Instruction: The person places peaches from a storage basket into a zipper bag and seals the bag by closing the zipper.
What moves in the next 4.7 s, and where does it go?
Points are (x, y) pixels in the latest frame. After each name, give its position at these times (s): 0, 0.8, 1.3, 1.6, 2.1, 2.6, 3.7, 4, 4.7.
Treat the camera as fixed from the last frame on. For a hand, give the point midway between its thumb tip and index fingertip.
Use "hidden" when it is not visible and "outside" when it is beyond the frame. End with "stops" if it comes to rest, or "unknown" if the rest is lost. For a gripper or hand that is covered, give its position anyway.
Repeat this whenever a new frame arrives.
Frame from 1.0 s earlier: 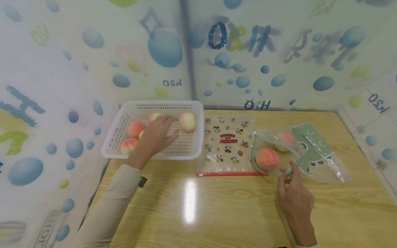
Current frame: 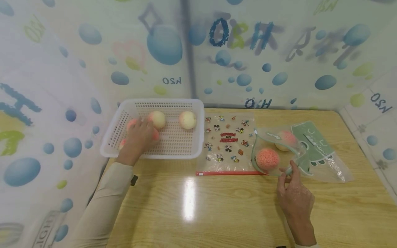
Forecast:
red and yellow peach: (152, 136) (153, 136) (153, 136) (154, 136) (157, 137) (161, 138) (180, 137) (185, 138) (193, 138)
left hand: (150, 130) (148, 135) (149, 137) (152, 138) (154, 138) (161, 135) (180, 136) (184, 138) (191, 136)

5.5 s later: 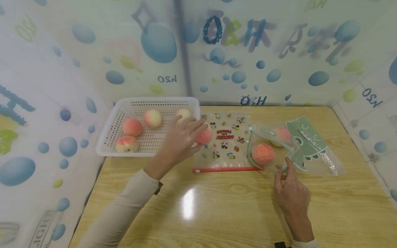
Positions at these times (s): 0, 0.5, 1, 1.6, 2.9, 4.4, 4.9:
red and yellow peach: (203, 134) (213, 142) (222, 149) (233, 157) (246, 159) (269, 153) (269, 153)
left hand: (202, 134) (212, 142) (221, 149) (231, 157) (246, 160) (248, 163) (249, 144)
right hand: (281, 164) (280, 165) (280, 165) (280, 165) (280, 166) (288, 165) (289, 165)

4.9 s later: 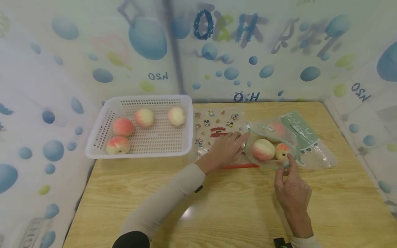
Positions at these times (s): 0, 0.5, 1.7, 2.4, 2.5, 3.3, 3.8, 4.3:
red and yellow peach: (264, 150) (264, 150) (279, 141) (274, 141) stops
red and yellow peach: (283, 152) (283, 152) (294, 146) (305, 154) stops
pink and pale yellow peach: (277, 130) (277, 130) (287, 128) (283, 128) stops
left hand: (243, 141) (249, 134) (255, 123) (236, 124) (232, 122) (199, 112) (189, 109) (178, 113)
right hand: (283, 161) (285, 160) (294, 157) (281, 160) stops

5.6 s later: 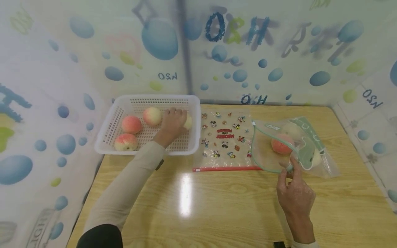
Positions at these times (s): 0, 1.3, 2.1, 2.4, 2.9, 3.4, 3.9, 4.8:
pale yellow peach: (185, 121) (194, 112) (237, 141) (251, 149) (268, 153) (270, 154) (268, 157) (268, 157)
left hand: (182, 122) (190, 111) (232, 140) (247, 149) (264, 154) (255, 157) (230, 142) (193, 132)

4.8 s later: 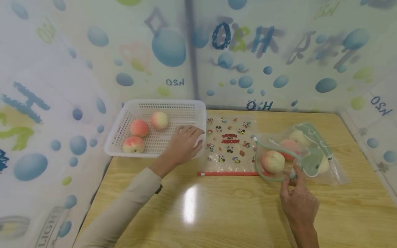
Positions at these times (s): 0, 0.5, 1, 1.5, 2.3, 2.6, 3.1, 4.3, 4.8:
red and yellow peach: (133, 145) (133, 145) (133, 145) (138, 144) (144, 141) (148, 137) (155, 134) (180, 126) (195, 127)
left hand: (199, 136) (172, 129) (156, 131) (138, 142) (139, 142) (145, 139) (153, 135) (178, 126) (194, 127)

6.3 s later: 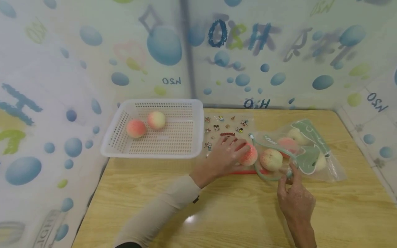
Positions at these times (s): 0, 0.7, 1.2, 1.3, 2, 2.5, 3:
clear zipper bag with green print: (297, 150) (298, 149) (298, 150) (298, 150) (299, 151) (299, 150) (306, 150)
red and yellow peach: (287, 147) (287, 147) (287, 147) (287, 147) (287, 147) (287, 147) (295, 145)
pale yellow peach: (271, 160) (271, 160) (271, 160) (271, 160) (271, 160) (271, 160) (287, 154)
red and yellow peach: (247, 154) (276, 161) (282, 162) (285, 162) (297, 165) (297, 165) (310, 160)
left hand: (245, 156) (271, 163) (275, 165) (273, 168) (261, 167) (259, 149) (268, 135)
right hand: (286, 171) (286, 170) (289, 171) (289, 171) (296, 171) (299, 171) (324, 167)

